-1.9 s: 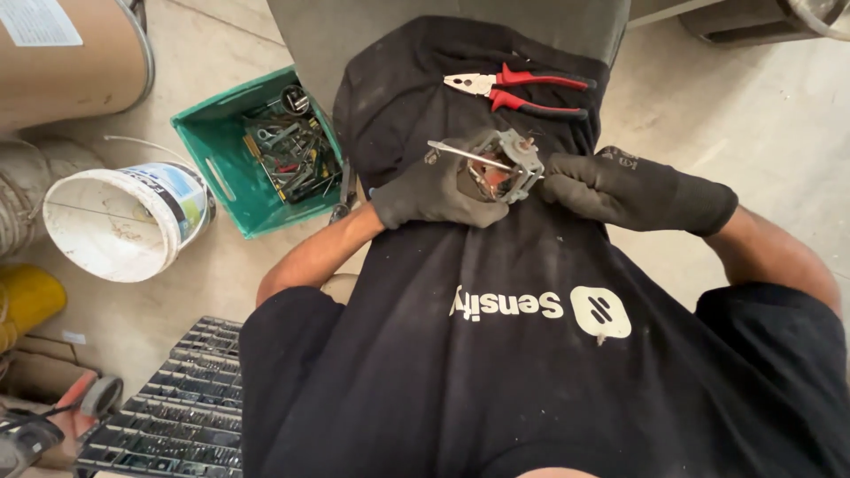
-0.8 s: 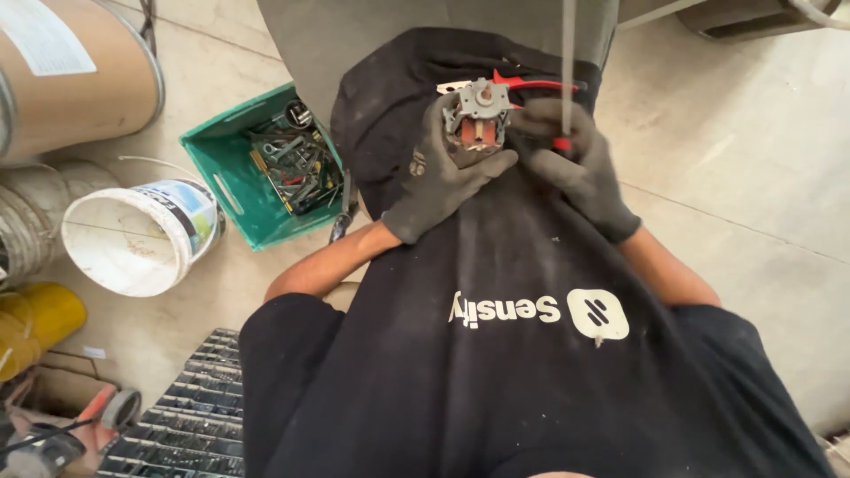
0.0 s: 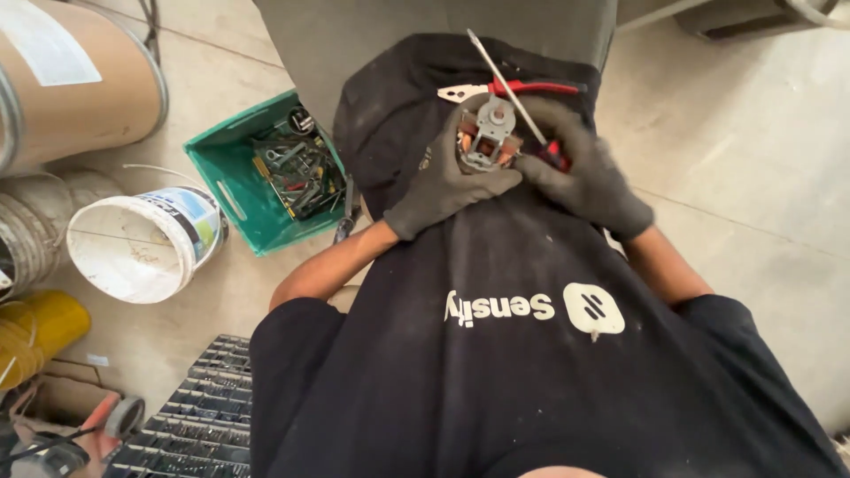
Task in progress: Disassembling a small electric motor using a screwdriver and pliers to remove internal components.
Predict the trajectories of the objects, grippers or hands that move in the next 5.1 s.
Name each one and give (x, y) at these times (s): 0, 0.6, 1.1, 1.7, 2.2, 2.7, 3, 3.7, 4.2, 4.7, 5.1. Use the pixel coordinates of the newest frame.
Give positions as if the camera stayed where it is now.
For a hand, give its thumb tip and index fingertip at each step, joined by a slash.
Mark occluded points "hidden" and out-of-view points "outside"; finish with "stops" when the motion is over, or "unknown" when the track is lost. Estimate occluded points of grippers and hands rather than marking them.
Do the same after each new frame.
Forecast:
small electric motor: (489, 135) (496, 149) (506, 150) (510, 164) (500, 153) (381, 226) (348, 226) (511, 193) (525, 192) (502, 152) (502, 152)
red-handled screwdriver: (523, 114) (597, 180) (532, 157) (547, 164) (529, 156) (408, 221) (370, 225) (534, 200) (547, 202) (515, 153) (510, 149)
left hand: (530, 180)/(496, 103) (521, 187)/(503, 131) (525, 184)/(483, 91) (526, 197)/(524, 148) (521, 197)/(505, 130) (401, 259)/(389, 189) (382, 247)/(354, 189) (526, 223)/(531, 177) (537, 223)/(549, 176) (521, 205)/(516, 131) (511, 190)/(500, 93)
right hand: (519, 159)/(526, 111) (607, 205)/(589, 180) (546, 192)/(543, 156) (580, 193)/(561, 164) (547, 189)/(542, 163) (431, 231)/(418, 216) (403, 236)/(390, 213) (556, 221)/(567, 202) (576, 225)/(563, 183) (534, 173)/(537, 149) (536, 155)/(541, 134)

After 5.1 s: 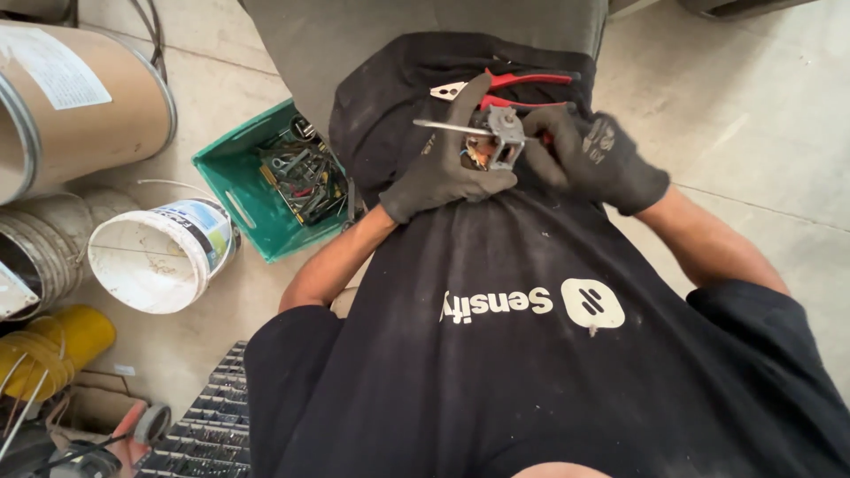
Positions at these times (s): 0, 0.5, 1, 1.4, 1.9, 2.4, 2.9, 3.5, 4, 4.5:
small electric motor: (494, 139) (460, 123) (418, 104) (406, 103) (413, 104) (388, 91) (390, 98) (403, 103) (400, 90) (410, 89)
red-handled screwdriver: (502, 135) (544, 119) (524, 78) hidden hidden hidden hidden hidden hidden hidden
red and black pliers: (494, 90) (494, 90) (494, 90) (494, 90) (494, 90) (494, 85) (501, 52) (433, 104) (423, 97) (433, 93)
left hand: (506, 177)/(488, 79) (490, 144)/(480, 96) (454, 122)/(414, 54) (441, 126)/(404, 53) (449, 132)/(406, 57) (424, 115)/(376, 49) (426, 123)/(370, 43) (443, 114)/(372, 45) (446, 98)/(365, 35) (448, 97)/(385, 43)
right hand: (530, 140)/(533, 118) (570, 129)/(568, 123) (548, 98)/(539, 77) outside (503, 93)/(497, 46) (533, 123)/(499, 63) (544, 117)/(502, 64) (484, 152)/(469, 70) (479, 145)/(466, 61) (486, 136)/(488, 48)

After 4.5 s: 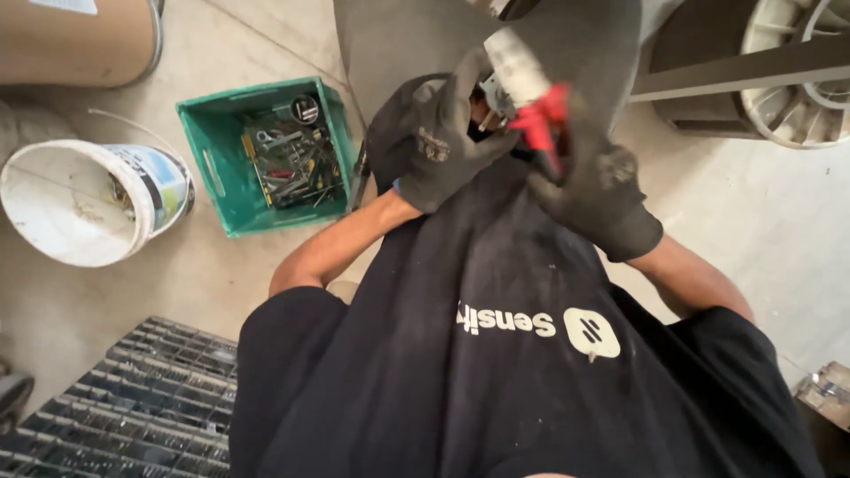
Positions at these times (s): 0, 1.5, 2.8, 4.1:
small electric motor: (490, 104) (543, 135) (542, 218) (544, 216)
red and black pliers: (538, 114) (650, 113) (590, 198) (598, 201)
left hand: (521, 122)/(484, 55) (564, 172)/(543, 82) (547, 250)/(556, 174) (528, 229)/(541, 164)
right hand: (544, 166)/(579, 91) (595, 161)/(594, 130) (544, 261)/(559, 182) (550, 252)/(568, 185)

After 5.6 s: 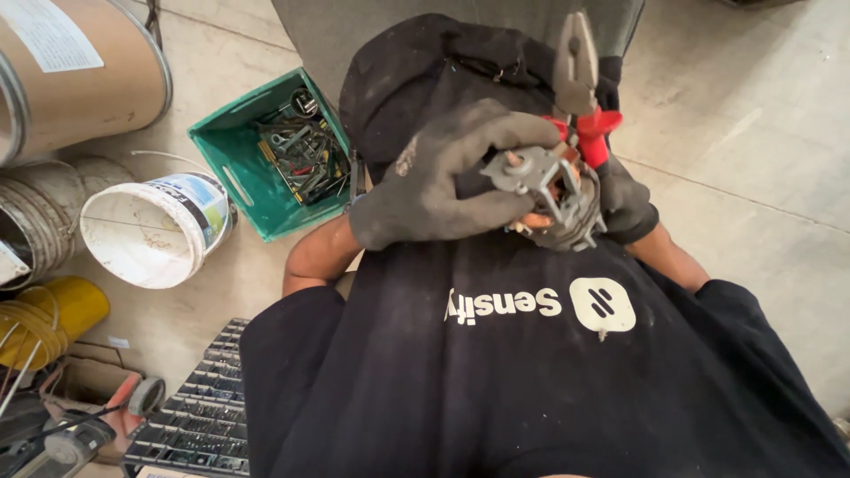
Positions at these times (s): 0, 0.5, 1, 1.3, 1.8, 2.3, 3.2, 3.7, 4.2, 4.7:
small electric motor: (550, 197) (550, 180) (545, 171) (523, 129) (476, 82) (470, 64) (477, 53) (481, 59) (486, 69) (454, 68)
red and black pliers: (582, 126) (569, 112) (572, 106) (596, 98) (624, 91) (577, 136) (544, 116) (541, 129) (540, 142) (570, 123)
left hand: (536, 199)/(552, 135) (501, 126)/(531, 118) (493, 111)/(487, 144) (549, 203)/(554, 129) (490, 115)/(458, 29) (488, 91)/(438, 15) (467, 66)/(461, 12) (488, 72)/(461, 40) (488, 72)/(480, 41) (486, 98)/(464, 21)
right hand: (569, 203)/(544, 119) (511, 160)/(494, 105) (446, 124)/(435, 85) (468, 109)/(452, 71) (589, 131)/(572, 135) (605, 179)/(558, 190) (588, 163)/(509, 135) (557, 184)/(535, 169) (552, 192)/(547, 169) (579, 168)/(560, 163)

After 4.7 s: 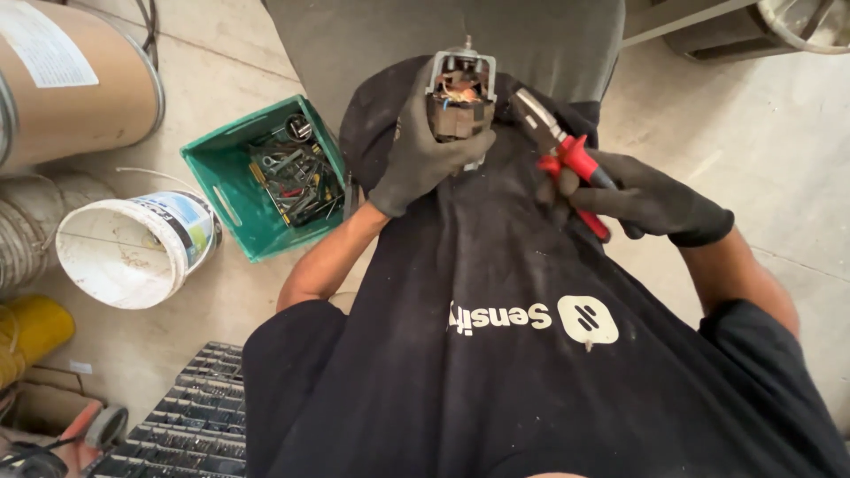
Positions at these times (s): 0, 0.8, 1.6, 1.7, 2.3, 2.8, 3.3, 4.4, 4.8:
small electric motor: (461, 104) (449, 122) (512, 193) (515, 195) (523, 179) (520, 181) (513, 163) (504, 166) (523, 203)
red and black pliers: (564, 157) (552, 72) (570, 72) stops
left hand: (490, 131)/(471, 63) (420, 107)/(458, 67) (496, 167)/(510, 107) (504, 172)/(516, 110) (542, 210)/(532, 136) (542, 204)/(537, 146) (530, 193)/(503, 104) (502, 237)/(474, 98) (512, 260)/(506, 139)
right hand: (572, 197)/(554, 192) (550, 109)/(554, 65) (550, 204)/(506, 151) (554, 206)/(509, 156) (563, 205)/(516, 151) (544, 204)/(516, 150) (551, 178)/(528, 111) (528, 234)/(520, 92) (532, 277)/(529, 139)

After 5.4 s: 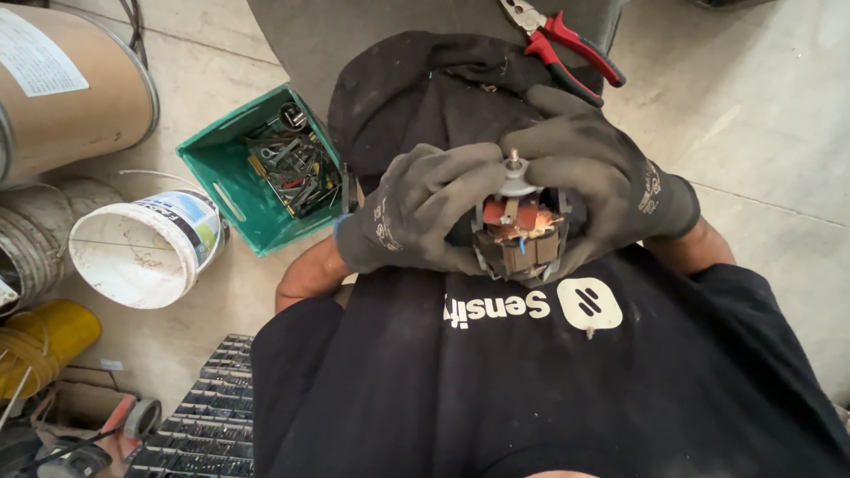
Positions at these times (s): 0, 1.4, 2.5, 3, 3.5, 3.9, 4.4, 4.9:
small electric motor: (521, 223) (507, 183) (514, 189) (507, 198) (503, 186) (496, 174) (498, 167) (502, 168)
left hand: (509, 262)/(495, 171) (526, 220)/(530, 135) (534, 223)/(532, 141) (521, 232)/(534, 154) (487, 175)/(516, 135) (461, 126)/(497, 107) (462, 127)/(492, 112) (461, 130)/(482, 117)
right hand: (536, 285)/(526, 176) (499, 203)/(471, 156) (526, 190)/(486, 142) (527, 206)/(478, 150) (514, 144)/(470, 147) (507, 161)/(484, 180) (526, 142)/(477, 186) (529, 137)/(477, 171)

